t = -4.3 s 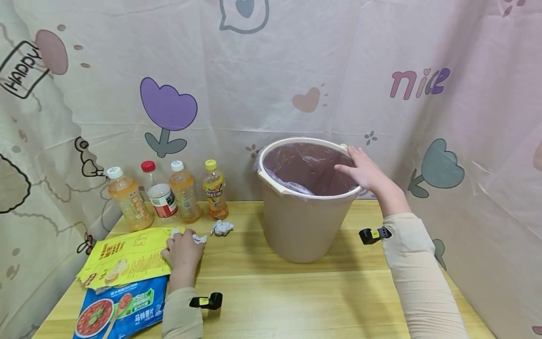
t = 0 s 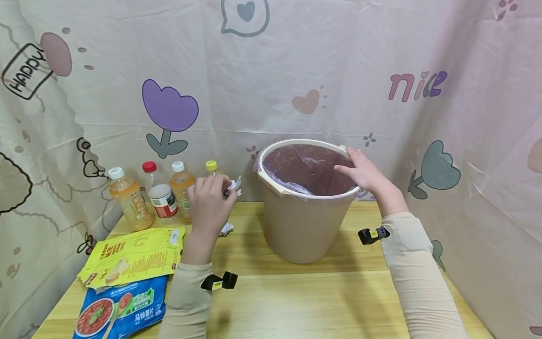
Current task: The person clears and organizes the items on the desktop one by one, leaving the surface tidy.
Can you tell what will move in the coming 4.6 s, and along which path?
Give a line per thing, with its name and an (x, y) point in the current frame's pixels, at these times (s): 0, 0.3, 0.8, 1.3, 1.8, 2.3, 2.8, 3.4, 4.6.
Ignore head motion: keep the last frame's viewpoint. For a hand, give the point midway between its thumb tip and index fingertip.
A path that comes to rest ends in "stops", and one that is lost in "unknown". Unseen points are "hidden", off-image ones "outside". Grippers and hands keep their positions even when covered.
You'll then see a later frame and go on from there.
crumpled white paper ball: (234, 186) (237, 175) (247, 160) (263, 154) (281, 155) (294, 158) (302, 169) hidden hidden
left hand: (224, 187) (228, 176) (237, 160) (254, 153) (269, 155) (279, 158) (287, 160) (283, 163) (243, 182)

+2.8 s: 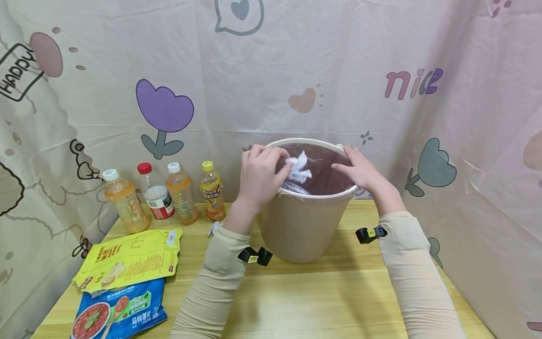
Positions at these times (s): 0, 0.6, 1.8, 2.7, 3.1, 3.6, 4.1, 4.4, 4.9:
left hand: (283, 159) (279, 163) (239, 182) (214, 207) (212, 215) (213, 223) (213, 227) (214, 229) (214, 234)

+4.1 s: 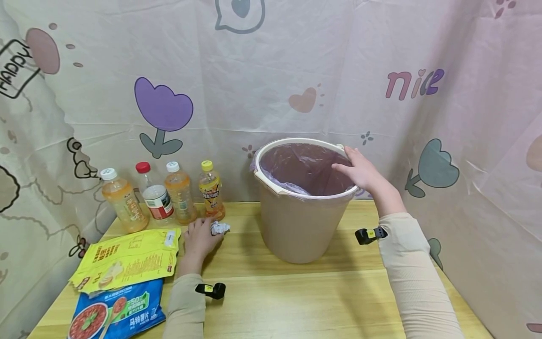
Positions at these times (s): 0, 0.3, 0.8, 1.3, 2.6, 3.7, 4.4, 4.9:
crumpled white paper ball: (219, 228) (220, 229) (220, 231) (221, 230) (222, 209) (233, 178) (248, 160) (266, 152)
left hand: (212, 227) (213, 229) (213, 234) (214, 234) (217, 213) (226, 181) (241, 160) (259, 153)

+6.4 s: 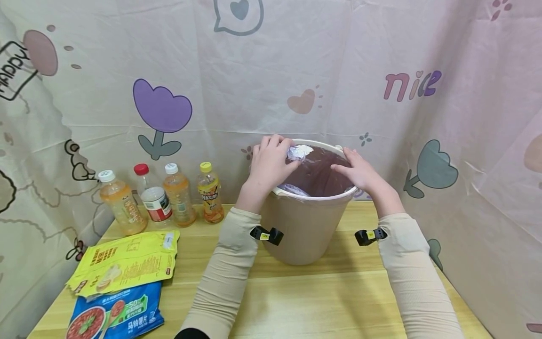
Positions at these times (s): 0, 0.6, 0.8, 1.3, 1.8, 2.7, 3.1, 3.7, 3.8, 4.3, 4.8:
left hand: (293, 153) (292, 152) (291, 152) (282, 155) (266, 164) (231, 199) (208, 218) (183, 229) (181, 231) (173, 244) (165, 247)

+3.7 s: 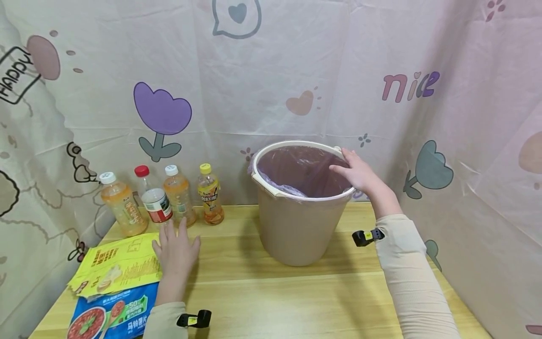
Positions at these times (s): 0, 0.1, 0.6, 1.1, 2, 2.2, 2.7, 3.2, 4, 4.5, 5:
yellow chip bag: (124, 264) (124, 264) (124, 264) (126, 262) (124, 264) (122, 264) (117, 260) (118, 250) (127, 242) (110, 248) (113, 239)
left hand: (183, 229) (180, 232) (173, 245) (166, 247) (160, 249) (159, 249) (152, 240) (143, 234) (150, 232) (134, 234) (135, 230)

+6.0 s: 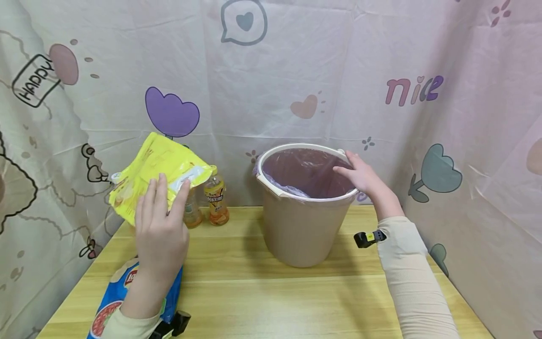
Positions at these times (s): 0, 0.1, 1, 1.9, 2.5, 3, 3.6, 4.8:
yellow chip bag: (158, 179) (168, 172) (242, 168) (278, 190) (292, 188) (305, 187) hidden hidden
left hand: (170, 196) (177, 195) (233, 197) (256, 195) (271, 184) (283, 183) (281, 197) (213, 246)

